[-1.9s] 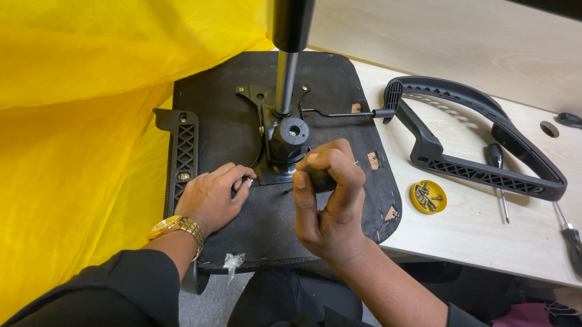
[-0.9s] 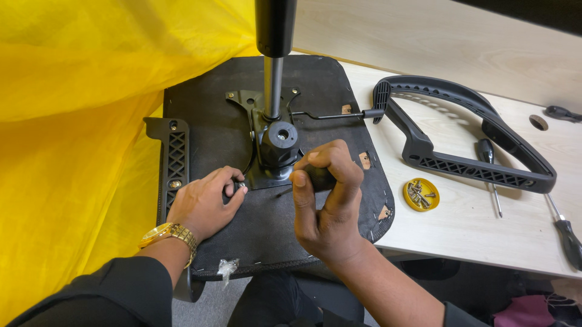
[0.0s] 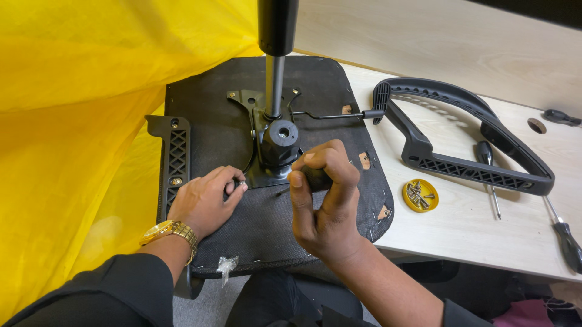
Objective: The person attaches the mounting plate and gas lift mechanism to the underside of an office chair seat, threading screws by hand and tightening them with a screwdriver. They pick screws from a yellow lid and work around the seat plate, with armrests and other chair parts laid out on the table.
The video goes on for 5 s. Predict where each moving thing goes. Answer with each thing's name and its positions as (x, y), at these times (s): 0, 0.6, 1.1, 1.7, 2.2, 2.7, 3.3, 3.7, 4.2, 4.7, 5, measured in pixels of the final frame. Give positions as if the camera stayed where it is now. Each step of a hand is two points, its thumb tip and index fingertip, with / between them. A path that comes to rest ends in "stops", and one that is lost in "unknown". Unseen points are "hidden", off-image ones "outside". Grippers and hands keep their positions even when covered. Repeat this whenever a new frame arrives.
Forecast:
black-handled screwdriver: (315, 179) (292, 174) (297, 172) (290, 181) (301, 177) (289, 179) (290, 176) (306, 172) (289, 180) (279, 176) (269, 176)
right hand: (297, 171)/(315, 158) (274, 165)/(287, 151) (281, 163)/(293, 147) (270, 175)/(285, 159) (284, 168)/(299, 154) (271, 173)/(286, 159) (272, 169)/(286, 155) (291, 162)/(305, 148) (269, 173)/(282, 156) (261, 168)/(270, 152) (251, 171)/(259, 154)

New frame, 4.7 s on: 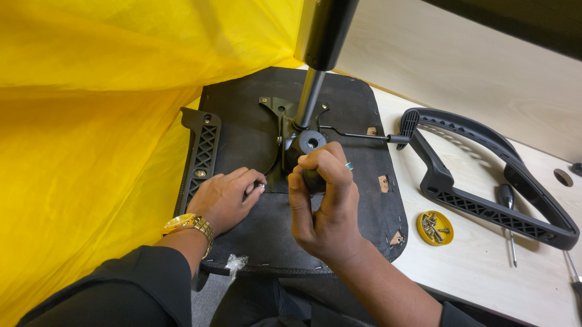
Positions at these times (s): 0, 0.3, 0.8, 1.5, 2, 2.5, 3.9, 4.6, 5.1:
black-handled screwdriver: (313, 182) (304, 181) (306, 180) (301, 189) (308, 185) (315, 184) (313, 176) (317, 174) (316, 179)
right hand: (294, 172)/(310, 158) (285, 173)/(301, 158) (289, 171)/(302, 156) (281, 182)/(295, 166) (289, 177)/(305, 164) (296, 175)/(315, 163) (295, 167)/(311, 154) (299, 166)/(317, 151) (297, 171)/(315, 157)

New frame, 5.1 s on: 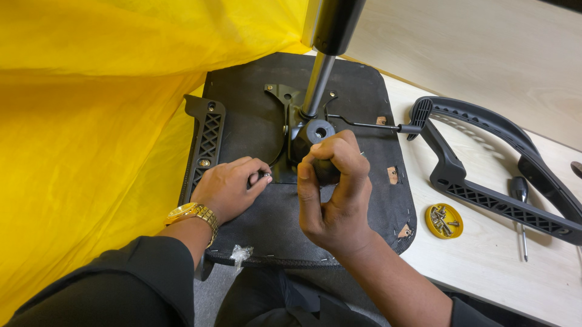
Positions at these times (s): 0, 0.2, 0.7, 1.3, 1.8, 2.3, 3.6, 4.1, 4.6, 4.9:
black-handled screwdriver: (325, 173) (322, 174) (330, 172) (327, 170) (326, 174) (328, 176) (304, 183) (305, 191) (311, 190) (318, 189)
right hand: (304, 163)/(325, 149) (304, 164)/(323, 151) (310, 161)/(332, 148) (308, 160)/(329, 146) (305, 165)/(324, 152) (307, 167)/(329, 154) (285, 174)/(299, 157) (283, 179)/(301, 168) (290, 177)/(309, 169) (300, 175)/(318, 168)

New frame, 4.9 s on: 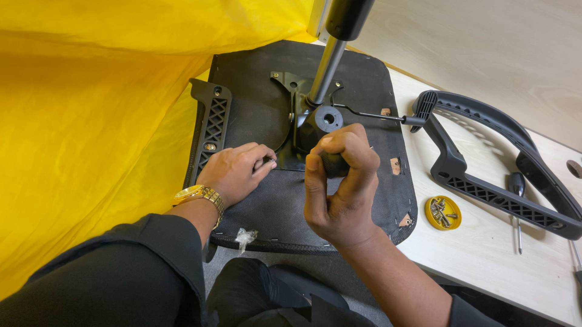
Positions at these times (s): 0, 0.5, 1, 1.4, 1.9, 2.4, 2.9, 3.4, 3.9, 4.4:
black-handled screwdriver: (332, 165) (343, 164) (346, 166) (351, 166) (356, 164) (357, 167) (364, 166) (356, 169) (353, 169) (352, 162)
right hand: (312, 153)/(334, 143) (325, 151)/(349, 140) (327, 154)/(351, 143) (332, 155)/(357, 144) (337, 153)/(362, 142) (337, 156)/(364, 146) (345, 154)/(373, 144) (333, 158)/(362, 149) (331, 157)/(361, 146) (332, 148)/(356, 140)

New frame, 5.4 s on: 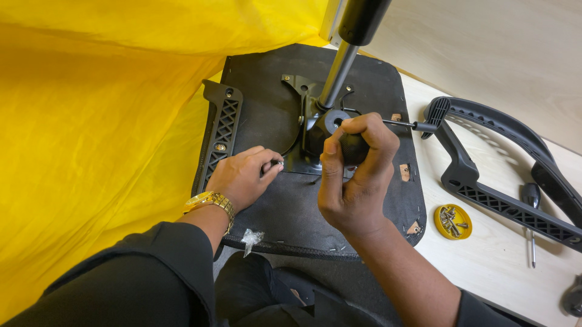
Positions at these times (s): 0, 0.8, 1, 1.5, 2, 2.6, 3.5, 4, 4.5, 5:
black-handled screwdriver: (350, 152) (340, 150) (339, 151) (338, 151) (337, 155) (340, 157) (345, 152) (356, 155) (368, 160) (376, 165)
right hand: (331, 140)/(355, 125) (323, 140)/(342, 125) (320, 143)/(342, 125) (320, 142)/(342, 127) (318, 146)/(340, 131) (319, 148)/(342, 132) (325, 144)/(348, 127) (337, 146)/(360, 130) (351, 150)/(377, 138) (360, 152)/(388, 142)

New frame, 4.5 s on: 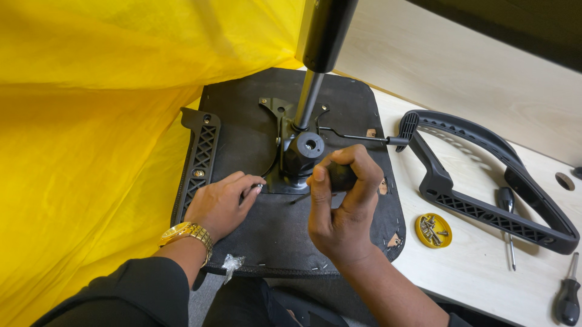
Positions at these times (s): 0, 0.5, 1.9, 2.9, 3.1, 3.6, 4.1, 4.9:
black-handled screwdriver: (336, 180) (343, 185) (283, 187) (313, 189) (321, 188) (334, 186) (340, 186) (324, 190)
right hand: (319, 170)/(341, 159) (328, 172)/(351, 163) (265, 180)/(277, 167) (295, 181)/(312, 168) (305, 178)/(323, 166) (320, 178)/(339, 167) (336, 172)/(354, 161) (317, 177)/(336, 166)

